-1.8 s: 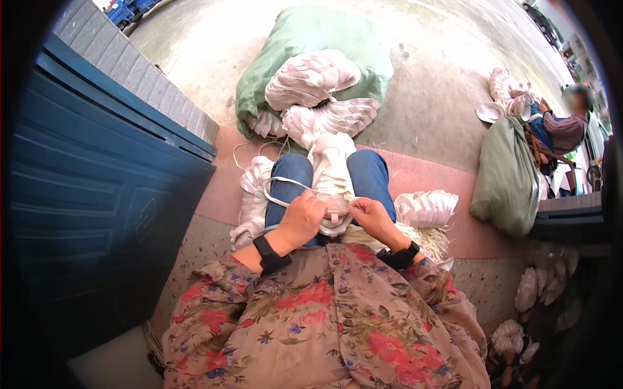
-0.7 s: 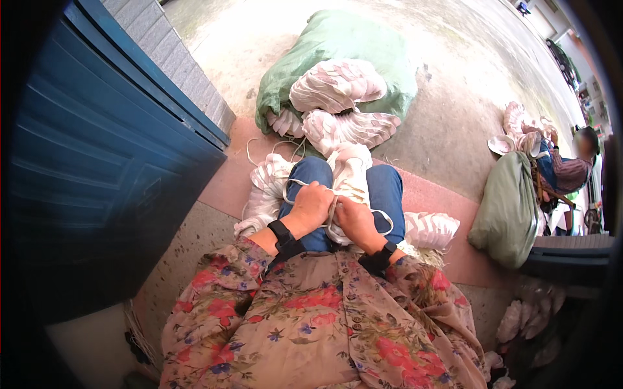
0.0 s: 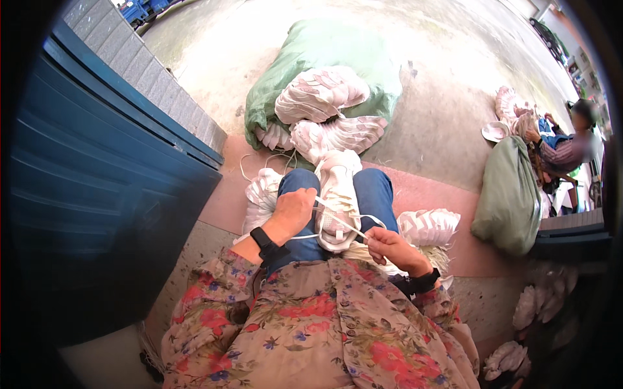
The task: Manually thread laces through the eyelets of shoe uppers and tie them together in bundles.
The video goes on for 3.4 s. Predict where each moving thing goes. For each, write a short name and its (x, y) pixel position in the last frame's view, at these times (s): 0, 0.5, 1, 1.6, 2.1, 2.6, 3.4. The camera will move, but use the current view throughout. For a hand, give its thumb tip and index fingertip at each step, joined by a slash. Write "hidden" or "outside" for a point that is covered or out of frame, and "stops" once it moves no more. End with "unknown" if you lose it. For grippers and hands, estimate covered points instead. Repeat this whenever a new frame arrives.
white shoelace: (341, 218) (368, 205) (356, 206) (347, 214) (337, 213) stops
left hand: (307, 200)/(310, 196) (319, 205)/(317, 204) (320, 224)/(321, 224) (258, 219)/(259, 222) (311, 219)/(313, 209) (265, 206)/(261, 205) (305, 224)/(306, 220)
right hand: (367, 241)/(368, 247) (479, 209)/(476, 208) (489, 197)/(489, 177) (459, 228)/(454, 228) (365, 224)/(360, 209) (398, 224)/(396, 224) (367, 234)/(365, 228)

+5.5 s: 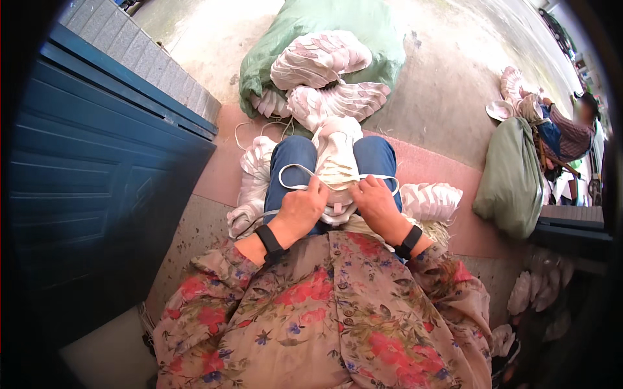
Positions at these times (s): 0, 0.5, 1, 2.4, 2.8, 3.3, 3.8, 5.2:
bundle of laced white shoe uppers: (337, 171) (337, 171) (335, 172) (330, 167) (332, 168) (327, 154) (289, 97) hidden
left hand: (316, 198)/(318, 192) (335, 184)/(331, 182) (315, 160)/(314, 148) (257, 226)/(251, 229) (273, 220)/(272, 222) (275, 172)/(269, 174) (218, 120)/(216, 123) (145, 227)/(147, 231)
right hand: (360, 199)/(356, 192) (357, 188)/(355, 183) (370, 143)/(372, 133) (360, 157)/(351, 155) (321, 168)/(311, 167) (366, 140)/(359, 137) (347, 75)/(342, 75) (421, 111)/(422, 114)

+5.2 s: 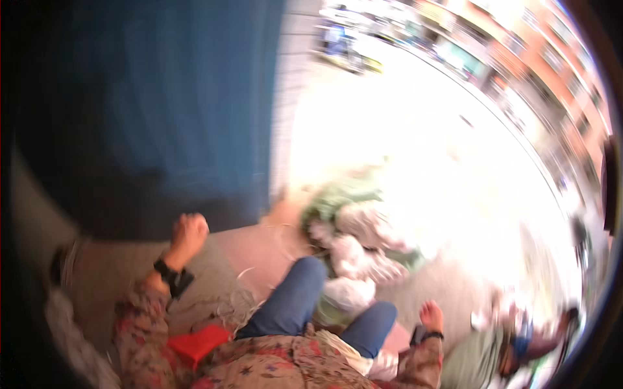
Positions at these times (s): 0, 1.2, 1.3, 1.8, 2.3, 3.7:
tied bundle of pale pink shoe uppers: (367, 243) (390, 236) (391, 240) (413, 244) (450, 225) (369, 271)
left hand: (205, 225)/(203, 229) (328, 273)/(326, 271) (328, 275)/(327, 272) (329, 269)/(327, 267) (317, 235)/(319, 223) (340, 293)/(346, 289)
right hand: (431, 303)/(430, 306) (392, 240)/(392, 246) (389, 244)/(388, 250) (423, 256)/(425, 248) (482, 222)/(473, 228) (402, 330)/(401, 326)

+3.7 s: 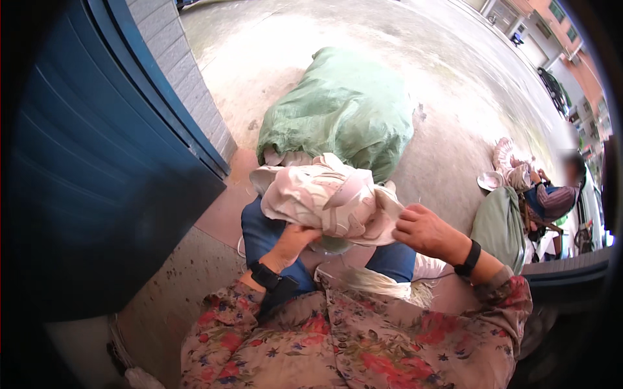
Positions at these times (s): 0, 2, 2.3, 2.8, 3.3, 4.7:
tied bundle of pale pink shoe uppers: (326, 202) (351, 211) (352, 209) (368, 187) (370, 218) (360, 210)
left hand: (319, 229)/(324, 219) (325, 209)/(328, 202) (339, 219)/(338, 218) (358, 197)/(343, 204) (358, 232)/(350, 230) (340, 245)/(341, 234)
right hand: (405, 241)/(402, 237) (402, 227)/(403, 212) (396, 234)/(398, 220) (433, 203)/(435, 201) (426, 239)/(430, 233) (365, 241)/(362, 235)

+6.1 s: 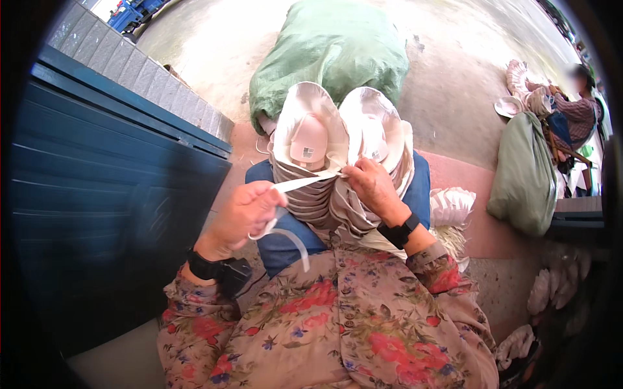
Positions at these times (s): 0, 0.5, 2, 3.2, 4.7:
left hand: (278, 192)/(283, 205) (326, 258)/(319, 259) (335, 172)/(339, 164) (172, 114)/(182, 124) (337, 162)/(334, 164)
right hand: (351, 181)/(347, 174) (341, 212)/(332, 201) (350, 176)/(346, 187) (378, 157)/(375, 171) (366, 70)/(375, 68)

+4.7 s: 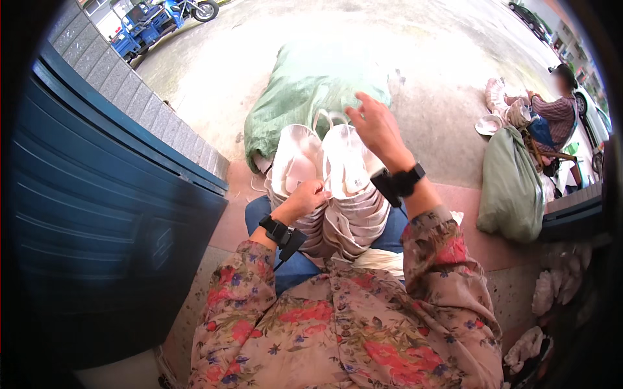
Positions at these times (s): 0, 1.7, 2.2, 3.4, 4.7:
left hand: (328, 193)/(325, 196) (314, 220)/(315, 232) (328, 252)/(330, 258) (287, 252)/(295, 261) (297, 253)/(303, 255)
right hand: (349, 111)/(357, 108) (349, 213)/(343, 228) (338, 275)/(334, 268) (322, 234)/(316, 232) (349, 223)/(342, 232)

